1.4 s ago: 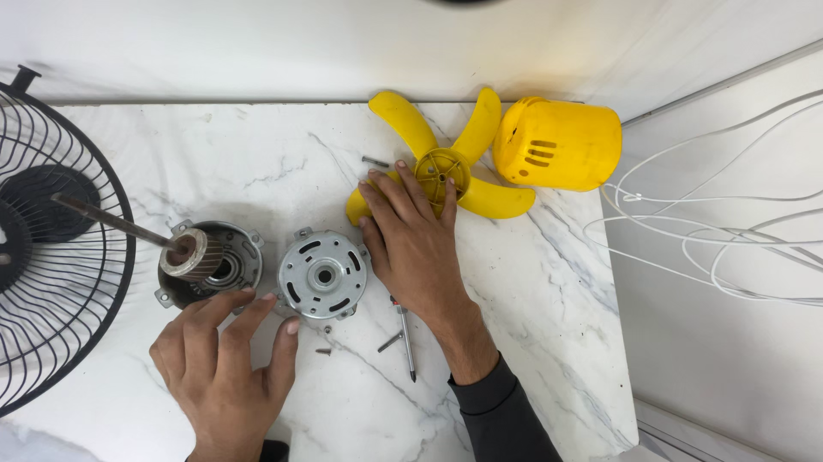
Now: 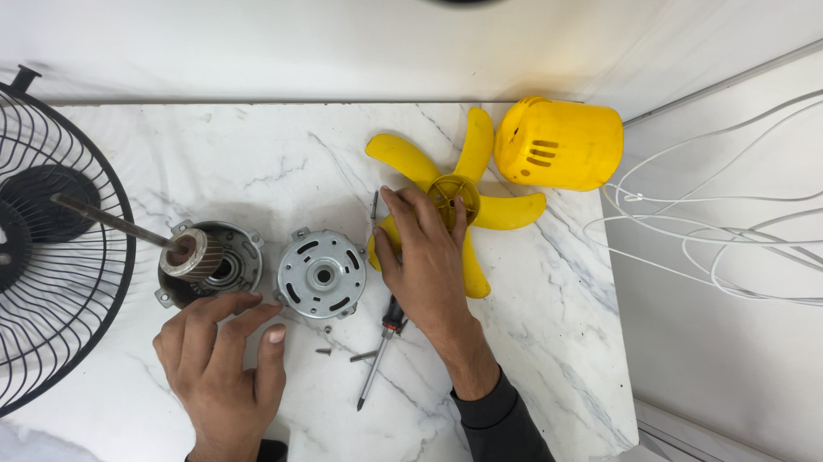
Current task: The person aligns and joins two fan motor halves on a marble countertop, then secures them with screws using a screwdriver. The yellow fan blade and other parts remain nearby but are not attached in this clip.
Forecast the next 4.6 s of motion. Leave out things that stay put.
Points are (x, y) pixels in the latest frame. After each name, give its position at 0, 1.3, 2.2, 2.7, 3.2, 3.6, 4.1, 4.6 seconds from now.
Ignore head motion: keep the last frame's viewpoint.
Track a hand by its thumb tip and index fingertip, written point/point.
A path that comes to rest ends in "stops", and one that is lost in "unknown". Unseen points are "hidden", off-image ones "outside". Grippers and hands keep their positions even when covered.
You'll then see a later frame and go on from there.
yellow fan blade: (453, 201) (462, 208) (462, 208) (462, 208) (462, 208) (458, 211) (490, 216) (543, 215)
long metal screw: (374, 205) (383, 275) (245, 309) hidden hidden hidden hidden hidden
left hand: (280, 320)/(271, 310) (314, 341)/(285, 322) (234, 323)/(232, 319) (258, 323)/(246, 339) (265, 351)/(261, 346) (279, 353)/(277, 343) (295, 351)/(295, 341) (299, 346)/(296, 333)
right hand: (377, 235)/(384, 192) (387, 276)/(401, 280) (421, 282)/(424, 284) (427, 254)/(480, 222) (449, 251)/(487, 227) (451, 256)/(462, 238) (479, 261)/(482, 256) (472, 262)/(511, 237)

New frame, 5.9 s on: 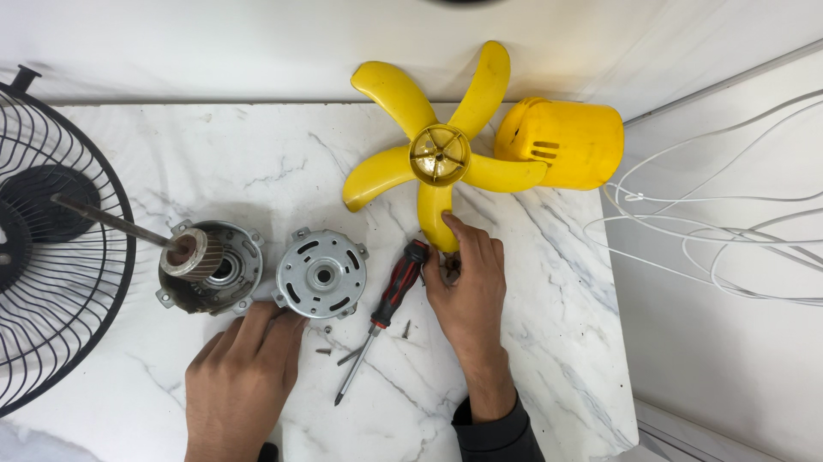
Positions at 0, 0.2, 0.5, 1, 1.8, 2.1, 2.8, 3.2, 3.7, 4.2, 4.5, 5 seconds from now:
yellow fan blade: (440, 155) (440, 157) (441, 169) stops
star-shaped metal retainer clip: hidden hidden hidden hidden hidden hidden hidden hidden (424, 272) (394, 284) (377, 298) (345, 287)
long metal screw: hidden hidden hidden hidden hidden hidden hidden hidden (278, 341) (277, 321) hidden hidden
left hand: (300, 326)/(290, 322) (301, 326)/(289, 322) (302, 327)/(292, 323) (302, 328)/(292, 324) (300, 335)/(295, 327) (297, 335)/(300, 323) (288, 345)/(301, 327) (310, 355)/(312, 349) (279, 352)/(269, 348) (267, 336)/(265, 329) (250, 336)/(255, 317) (328, 334)/(266, 290)
right hand: (432, 256)/(445, 218) (436, 257)/(450, 214) (432, 272)/(448, 223) (432, 268)/(455, 227) (443, 281)/(441, 238) (448, 282)/(452, 233) (465, 286)/(459, 252) (414, 297)/(407, 275) (424, 277)/(429, 262) (396, 302)/(408, 291) (378, 317)/(396, 312) (359, 302)/(380, 300)

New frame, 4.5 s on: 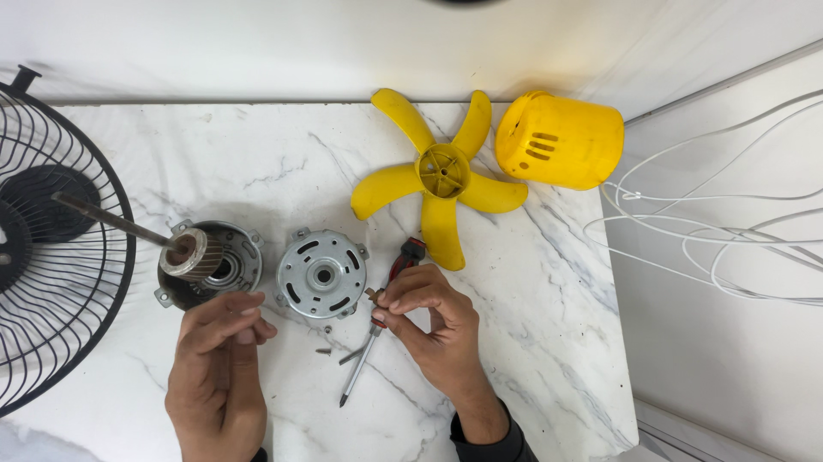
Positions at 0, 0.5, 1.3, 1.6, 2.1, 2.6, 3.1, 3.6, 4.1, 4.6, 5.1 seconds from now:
silver motor half with stator coils: (323, 275) (323, 275) (326, 268) (327, 271) (331, 280) (332, 281) stops
star-shaped metal retainer clip: (375, 296) (343, 285) (334, 268) (333, 270) (335, 282) (336, 281) (339, 281) (343, 286) (355, 275) (363, 269) (376, 266)
left hand: (247, 334)/(252, 315) (326, 332)/(263, 288) (369, 298)/(276, 253) (361, 300)/(278, 254) (357, 311)/(286, 258) (358, 314)/(287, 262) (353, 319)/(290, 265) (353, 321)/(289, 267) (361, 324)/(285, 271) (360, 332)/(286, 276) (357, 337)/(285, 276)
right hand: (376, 316)/(395, 310) (357, 300)/(378, 298) (350, 277)/(364, 281) (347, 278)/(361, 279) (356, 287)/(345, 282) (355, 295)/(334, 289) (344, 299)/(336, 288) (344, 302)/(331, 289) (354, 290)/(362, 276) (368, 283)/(368, 271) (378, 283)/(381, 272)

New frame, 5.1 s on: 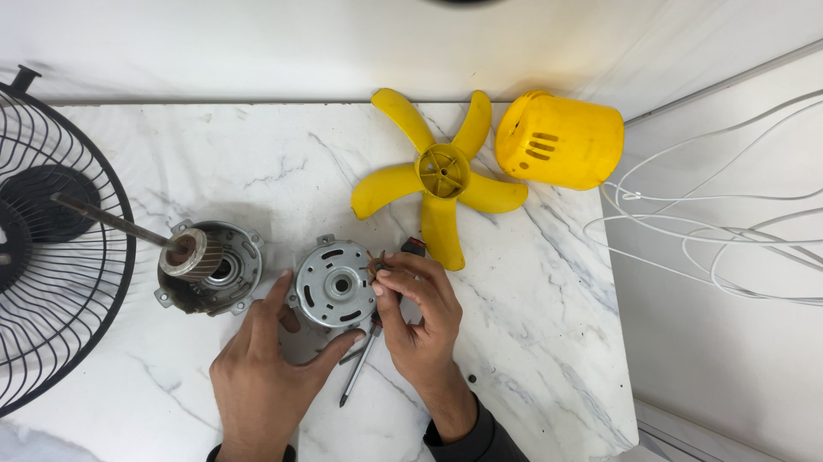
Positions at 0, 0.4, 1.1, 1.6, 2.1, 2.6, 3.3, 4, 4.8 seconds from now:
star-shaped metal retainer clip: (375, 267) (382, 265) (418, 256) (428, 274) (420, 287) stops
left hand: (357, 338)/(284, 278) (342, 336)/(280, 282) (333, 352)/(285, 318) (270, 361)/(293, 321) (251, 347)/(273, 320) (243, 333)/(245, 315) (266, 351)/(203, 305) (301, 356)/(240, 287) (176, 410)/(256, 278)
right hand: (378, 285)/(381, 273) (381, 281)/(387, 271) (411, 263)/(423, 256) (415, 268)/(420, 263) (406, 279)/(401, 276) (411, 281)/(406, 274) (319, 378)/(320, 378) (306, 385)/(317, 375) (301, 389)/(328, 360)

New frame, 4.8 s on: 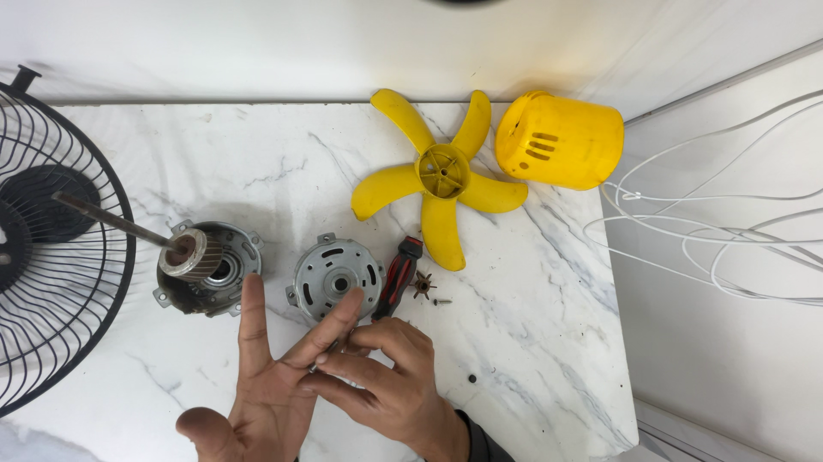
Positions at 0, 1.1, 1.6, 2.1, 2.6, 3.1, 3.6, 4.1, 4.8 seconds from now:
long metal screw: (321, 361) (385, 320) (352, 328) (346, 326) (341, 328) stops
left hand: (174, 410)/(255, 278) (300, 344)/(288, 317) (358, 330)/(273, 278) (345, 332)/(279, 274) (348, 332)/(283, 273) (350, 335)/(280, 275) (346, 337)/(280, 273) (343, 335)/(279, 273) (342, 340)/(268, 276)
right hand: (300, 390)/(327, 360) (401, 320)/(399, 311) (355, 334)/(367, 321) (341, 341)/(354, 325) (340, 342)/(353, 326) stops

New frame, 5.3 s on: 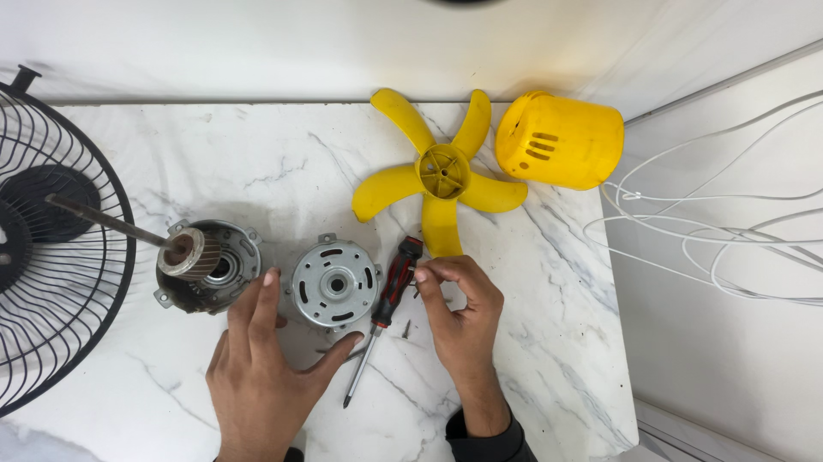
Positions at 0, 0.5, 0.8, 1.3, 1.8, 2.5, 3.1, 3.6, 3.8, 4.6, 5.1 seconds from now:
silver motor half with stator coils: (336, 285) (336, 285) (336, 286) (335, 286) (348, 298) (346, 298) (346, 300) (347, 301) (350, 301) (439, 269) (444, 271)
motor half with rotor and shaft: (207, 267) (207, 267) (207, 267) (207, 267) (207, 267) (207, 265) (217, 278) (217, 299) (230, 298) (290, 310) (296, 306)
left hand: (355, 338)/(265, 274) (357, 328)/(273, 271) (366, 331)/(279, 270) (348, 324)/(282, 269) (339, 355)/(299, 275) (278, 297)/(162, 271) (272, 298)/(184, 268) (250, 318)/(188, 297) (269, 319)/(201, 295) (323, 329)/(303, 317) (326, 329)/(315, 312)
right hand: (420, 271)/(423, 271) (425, 278)/(429, 276) (399, 325)/(406, 321) (379, 328)/(390, 293) (338, 354)/(346, 283) (318, 346)/(344, 282) (327, 336)/(345, 281) (334, 344)/(346, 285) (331, 344)/(348, 285) (436, 307)/(463, 241) (462, 307)/(449, 239)

